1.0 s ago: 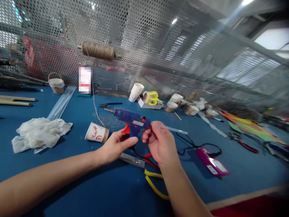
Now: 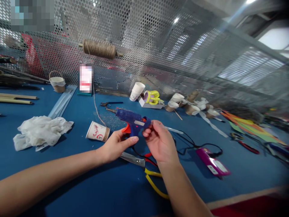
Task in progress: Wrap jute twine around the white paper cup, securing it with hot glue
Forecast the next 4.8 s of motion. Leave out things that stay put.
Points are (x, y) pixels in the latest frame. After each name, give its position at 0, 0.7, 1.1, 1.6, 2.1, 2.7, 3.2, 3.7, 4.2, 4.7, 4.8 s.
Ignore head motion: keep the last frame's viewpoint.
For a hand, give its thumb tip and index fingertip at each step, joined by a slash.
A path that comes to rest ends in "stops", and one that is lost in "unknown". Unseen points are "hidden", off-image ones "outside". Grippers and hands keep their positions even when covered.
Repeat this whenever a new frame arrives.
blue hot glue gun: (133, 119) (129, 117) (140, 120) (138, 121) (135, 122) (139, 134) (134, 138) (132, 141) (131, 141) stops
long translucent glue stick: (170, 129) (167, 128) (177, 137) (186, 134) (177, 139) (181, 141) (172, 143) (172, 146) (172, 148) (168, 148) (168, 148)
white paper cup with red print and twine band: (98, 132) (98, 132) (98, 132) (99, 131) (105, 139) (101, 134) (97, 135) stops
strand of jute twine: (95, 102) (95, 102) (95, 102) (95, 102) (94, 97) (87, 100) (85, 102) stops
left hand: (142, 138)/(142, 132) (140, 134)/(139, 136) (137, 154)/(132, 157) (102, 122)/(102, 114) (104, 141)/(111, 124) (103, 130)/(102, 128) (101, 128)/(98, 129) (101, 128)/(98, 129) stops
right hand: (154, 122)/(153, 124) (152, 122)/(142, 120) (135, 124)/(131, 125) (129, 127)/(129, 127) (126, 127)/(125, 125) (128, 140)/(129, 142) (125, 145)/(131, 156) (126, 148)/(125, 151) (126, 149)/(124, 149) (124, 146)/(124, 152) (124, 144)/(125, 151)

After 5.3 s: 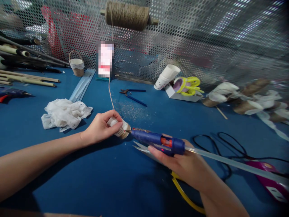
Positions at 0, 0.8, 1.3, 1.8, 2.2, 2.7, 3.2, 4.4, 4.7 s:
blue hot glue gun: (158, 141) (159, 139) (161, 137) (159, 140) (159, 137) (158, 132) (157, 142) (157, 130) (157, 131)
long translucent glue stick: (234, 164) (235, 157) (236, 151) (234, 161) (235, 158) (234, 143) (234, 164) (234, 139) (235, 139)
right hand: (151, 145)/(154, 152) (152, 147)/(161, 163) (154, 142)/(165, 161) (151, 147)/(154, 156) (153, 145)/(155, 156) (148, 138)/(156, 149) (148, 147)/(151, 155) (149, 138)/(155, 149) (149, 138)/(155, 149)

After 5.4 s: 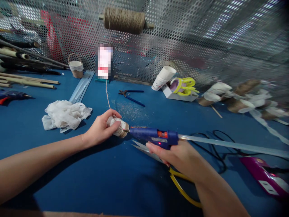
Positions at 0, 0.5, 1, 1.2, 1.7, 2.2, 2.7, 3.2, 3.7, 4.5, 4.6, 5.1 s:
blue hot glue gun: (154, 136) (161, 111) (152, 108) (151, 109) (152, 111) (152, 111) (154, 106) (155, 103) stops
long translucent glue stick: (228, 145) (193, 109) (175, 109) (175, 112) (170, 112) (165, 111) (172, 106) (170, 100) stops
white paper cup with red print and twine band: (118, 127) (115, 118) (114, 119) (114, 119) (114, 120) (115, 119) (117, 123) (117, 123) (118, 124) (125, 137) (126, 138) (123, 133)
large scissors with red and yellow handles: (168, 163) (168, 163) (168, 163) (168, 163) (168, 163) (168, 163) (168, 163) (169, 161) (178, 132) (182, 130) stops
strand of jute twine: (107, 86) (99, 85) (101, 84) (100, 84) (100, 84) (101, 82) (105, 83) (105, 83) (106, 83) (122, 71) (125, 70) (130, 72)
left hand: (120, 122)/(119, 120) (115, 112)/(114, 108) (115, 113)/(114, 109) (116, 113)/(113, 109) (116, 113)/(114, 109) (116, 114)/(114, 110) (120, 117)/(118, 113) (120, 117)/(117, 113) (121, 119)/(118, 115) (127, 137)/(127, 115) (127, 139)/(128, 118) (127, 129)/(125, 120)
right hand: (147, 144)/(157, 153) (155, 114)/(159, 119) (150, 109)/(153, 119) (150, 111)/(156, 116) (129, 99)/(129, 97) (141, 93)/(143, 93) (158, 115)/(160, 113) (156, 153)/(155, 137) (170, 132)/(165, 128) (124, 111)/(120, 112) (127, 113)/(126, 112) (140, 126)/(137, 124)

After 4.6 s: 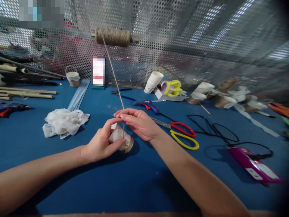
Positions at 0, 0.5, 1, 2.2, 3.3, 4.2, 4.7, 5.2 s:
white paper cup with red print and twine band: (121, 139) (119, 134) (121, 137) (122, 136) (117, 129) (115, 128) (120, 127) (120, 129)
strand of jute twine: (115, 80) (120, 81) (120, 82) (119, 82) (109, 86) (107, 85) (110, 85) (112, 84)
left hand: (122, 139)/(122, 121) (122, 130)/(120, 122) (123, 136)/(123, 127) (122, 138)/(124, 130) (120, 132)/(118, 120) (119, 125)/(117, 119) (120, 133)/(122, 122) (124, 136)/(123, 120)
right hand: (120, 115)/(119, 115) (132, 126)/(130, 125) (129, 124)/(129, 122) (128, 125)/(128, 123) (127, 124)/(124, 124) (124, 132)/(124, 123) (129, 119)/(127, 119) (126, 124)/(125, 120)

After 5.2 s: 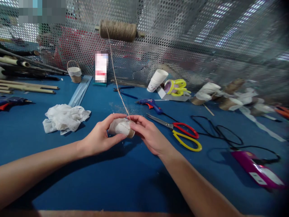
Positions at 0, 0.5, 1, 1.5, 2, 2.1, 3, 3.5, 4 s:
white paper cup with red print and twine band: (122, 127) (119, 130) (120, 132) (122, 136) (131, 165) (129, 159) (120, 137) stops
large scissors with red and yellow handles: (173, 127) (173, 127) (173, 127) (173, 127) (173, 127) (173, 127) (173, 127) (176, 131) (182, 133)
spool of jute twine: (118, 31) (118, 31) (118, 31) (120, 27) (109, 24) (108, 23) (119, 32) stops
strand of jute twine: (116, 80) (116, 80) (117, 85) (117, 75) (114, 92) (110, 88) (116, 89) (117, 87) (118, 85)
left hand: (126, 134)/(126, 118) (125, 133)/(123, 119) (125, 137)/(122, 121) (124, 143)/(122, 125) (136, 175)/(137, 144) (135, 170)/(135, 139) (127, 140)/(128, 131) (127, 140)/(128, 132) (128, 139)/(127, 129)
right hand: (129, 123)/(127, 118) (126, 119)/(123, 118) (116, 87)/(117, 96) (119, 76)/(114, 76) (127, 160)/(128, 160) (124, 149)/(124, 153) (152, 109)/(153, 106) (163, 130)/(161, 129) (166, 126)/(168, 128)

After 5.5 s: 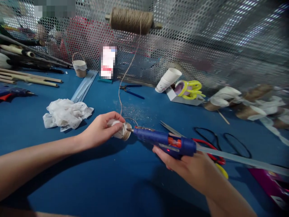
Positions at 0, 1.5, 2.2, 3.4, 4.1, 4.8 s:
blue hot glue gun: hidden (159, 144) (160, 145) (160, 136) (161, 137) (161, 142)
long translucent glue stick: hidden (233, 162) (235, 164) (234, 145) (235, 147) (237, 154)
left hand: (124, 124)/(123, 125) (123, 127)/(123, 127) (122, 128)/(123, 128) (121, 133)/(124, 131) (121, 133)/(124, 131) (121, 131)/(123, 130)

